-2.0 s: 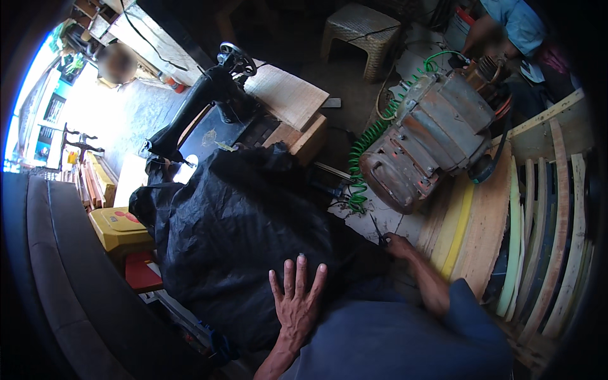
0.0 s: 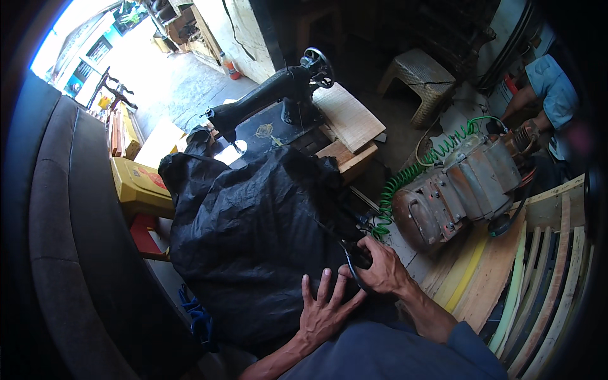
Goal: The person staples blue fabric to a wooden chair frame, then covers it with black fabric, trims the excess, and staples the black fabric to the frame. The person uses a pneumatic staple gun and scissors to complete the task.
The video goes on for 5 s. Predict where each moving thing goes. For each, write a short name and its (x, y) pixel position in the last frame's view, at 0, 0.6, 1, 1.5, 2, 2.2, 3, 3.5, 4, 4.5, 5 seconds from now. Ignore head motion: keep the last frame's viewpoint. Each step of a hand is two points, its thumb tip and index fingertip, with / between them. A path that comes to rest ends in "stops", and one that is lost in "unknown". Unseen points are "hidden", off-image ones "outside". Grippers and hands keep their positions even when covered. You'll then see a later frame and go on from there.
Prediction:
scissors: (350, 255) (329, 218) (318, 190) (321, 143) (309, 147) (310, 147) (283, 176) (268, 188) (251, 204) (235, 221) (225, 230)
left hand: (349, 306)/(364, 289) (355, 303)/(373, 286) (360, 305)/(373, 282) (371, 288)/(368, 259) (331, 205)/(299, 179) (332, 208)/(302, 183) (340, 205)/(309, 177) (344, 203)/(315, 176) (343, 199)/(315, 173) (347, 195)/(320, 170) (363, 194)/(337, 167)
right hand: (341, 269)/(361, 255) (320, 238)/(343, 222) (316, 207)/(337, 202) (330, 157)/(337, 137) (323, 154)/(320, 138) (328, 152)/(327, 139) (297, 174)/(289, 159) (282, 192)/(274, 172) (264, 213)/(264, 185) (250, 231)/(247, 204) (240, 244)/(238, 213)

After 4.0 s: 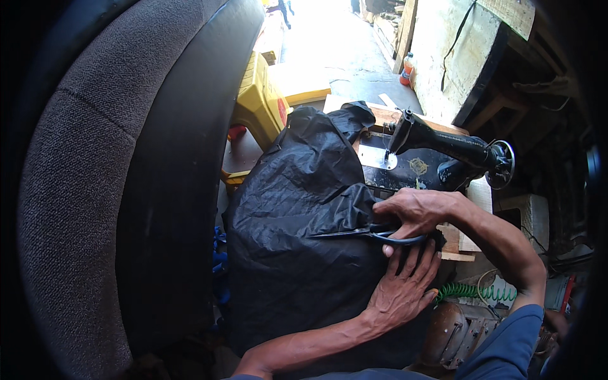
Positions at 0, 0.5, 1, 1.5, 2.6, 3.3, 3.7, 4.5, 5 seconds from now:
scissors: (372, 233) (344, 232) (332, 235) (300, 227) hidden hidden hidden hidden hidden
black fabric cover: (318, 285) (318, 285) (318, 285) (318, 285) (347, 292) (339, 297) (341, 312) (351, 311) (339, 303)
left hand: (435, 292)/(437, 253) (440, 292)/(442, 255) (447, 299)/(454, 265) (446, 296)/(452, 263) (334, 212)/(320, 201) (345, 217)/(334, 198) (309, 259)/(305, 252) (327, 247)/(319, 216) (262, 224)/(244, 225)
right hand: (383, 256)/(392, 223) (357, 260)/(364, 223) (341, 266)/(354, 227) (304, 256)/(327, 220) (416, 331)/(414, 330) (406, 269)/(422, 240) (426, 273)/(433, 266) (437, 265)/(440, 259) (436, 253)/(441, 253)

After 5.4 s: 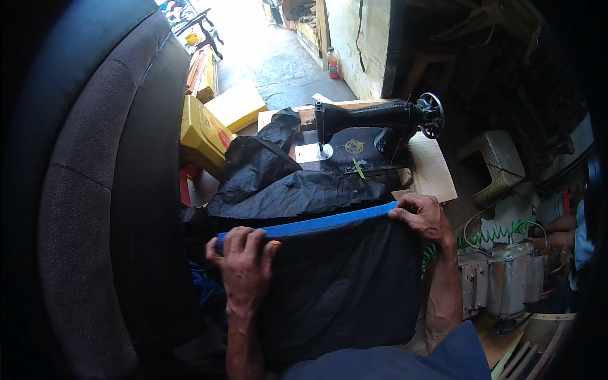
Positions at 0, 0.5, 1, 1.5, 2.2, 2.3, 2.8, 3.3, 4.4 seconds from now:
black fabric cover: (328, 290) (338, 284) (300, 284) (297, 286) (297, 286) (297, 286) (297, 286) (297, 286) (307, 298)
blue pneumatic staple gun: hidden hidden hidden hidden (460, 251) (412, 253) (382, 244) (372, 249) (361, 259)
left hand: (266, 240)/(258, 237) (277, 227)/(264, 226) (372, 265)/(355, 227) (379, 266)/(361, 226) (362, 253)/(355, 235) (360, 253)/(355, 235) (358, 257)/(350, 230) (329, 259)/(316, 227) (257, 250)/(252, 252)
right hand: (389, 213)/(397, 210) (387, 208)/(402, 209) (413, 195)/(405, 209) (384, 257)/(390, 262) (449, 277)/(450, 261) (408, 283)/(410, 272) (375, 267)/(378, 252) (364, 275)/(366, 265) (354, 287)/(357, 279)

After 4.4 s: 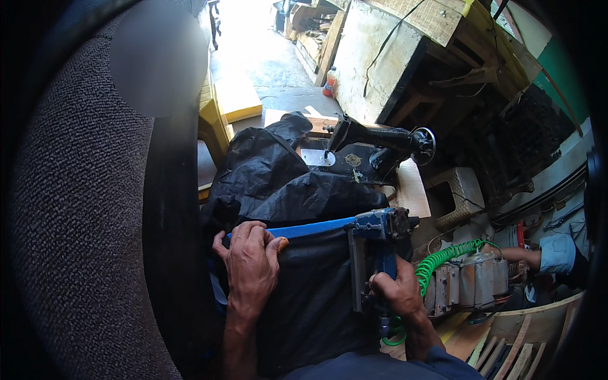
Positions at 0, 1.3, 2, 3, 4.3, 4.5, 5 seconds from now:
black fabric cover: (309, 294) (310, 297) (306, 300) (300, 275) (327, 250) (329, 247) (327, 232)
wooden chair frame with blue fabric: (312, 228) (312, 228) (312, 228) (300, 210) (335, 181) (333, 180) (344, 181)
blue pneumatic staple gun: (379, 252) (336, 263) (293, 280) (409, 202) (457, 226) stops
left hand: (277, 240)/(270, 243) (284, 238)/(274, 238) (272, 234)/(268, 233) (212, 307)/(223, 298) (200, 279)/(195, 258) (190, 253)/(188, 236) (209, 286)/(207, 275)
right hand: (375, 276)/(373, 270) (347, 283)/(345, 272) (321, 291)/(320, 273) (402, 218)/(399, 217) (442, 270)/(437, 233) (442, 239)/(435, 217) (435, 257)/(434, 249)

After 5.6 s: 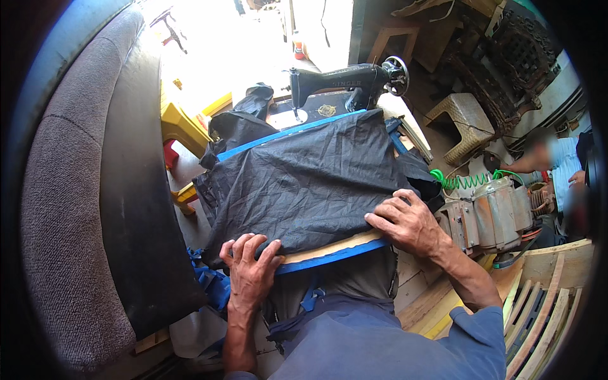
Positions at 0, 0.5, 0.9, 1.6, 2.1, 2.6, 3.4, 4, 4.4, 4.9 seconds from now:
black fabric cover: (304, 188) (304, 186) (306, 197) (304, 197) (303, 199) (309, 198) (309, 188) (314, 189) stops
left hand: (276, 260)/(273, 249) (280, 251)/(281, 241) (271, 269)/(274, 259) (274, 264)/(274, 258) (276, 273)/(276, 266) (284, 280)/(283, 271) (347, 257)/(364, 236) (348, 261)/(366, 244) (370, 239)/(373, 222) (360, 256)/(368, 243)
right hand: (384, 226)/(369, 216) (382, 221)/(376, 212) (379, 245)/(374, 240) (373, 246)/(369, 238) (378, 253)/(373, 245) (379, 264)/(372, 251) (394, 236)/(383, 218) (403, 241)/(398, 231) (405, 234)/(399, 222) (400, 247)/(392, 237)

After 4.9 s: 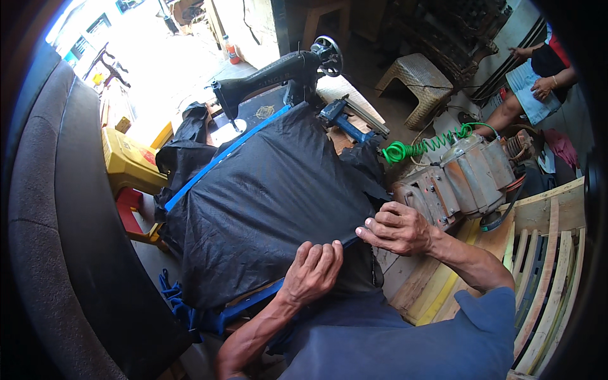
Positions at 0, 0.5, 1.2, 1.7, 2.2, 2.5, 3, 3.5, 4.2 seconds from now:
black fabric cover: (266, 201) (269, 202) (270, 202) (271, 202) (268, 201) (268, 201) (268, 204) (271, 209) (257, 218)
wooden chair frame with blue fabric: (224, 155) (224, 155) (224, 155) (224, 155) (224, 155) (224, 155) (224, 155) (225, 153) (201, 170)
left hand: (331, 257)/(336, 242) (334, 265)/(341, 249) (326, 252)/(329, 240) (324, 262)/(330, 245) (321, 244)/(322, 229) (320, 251)/(321, 236) (326, 259)/(328, 246) (334, 270)/(340, 254) (329, 257)/(336, 232)
right hand: (372, 238)/(359, 231) (374, 248)/(365, 237) (368, 236)/(361, 226) (370, 245)/(361, 235) (368, 232)/(358, 220) (361, 234)/(351, 222) (359, 246)/(351, 237) (367, 251)/(355, 241) (358, 134)/(360, 115)

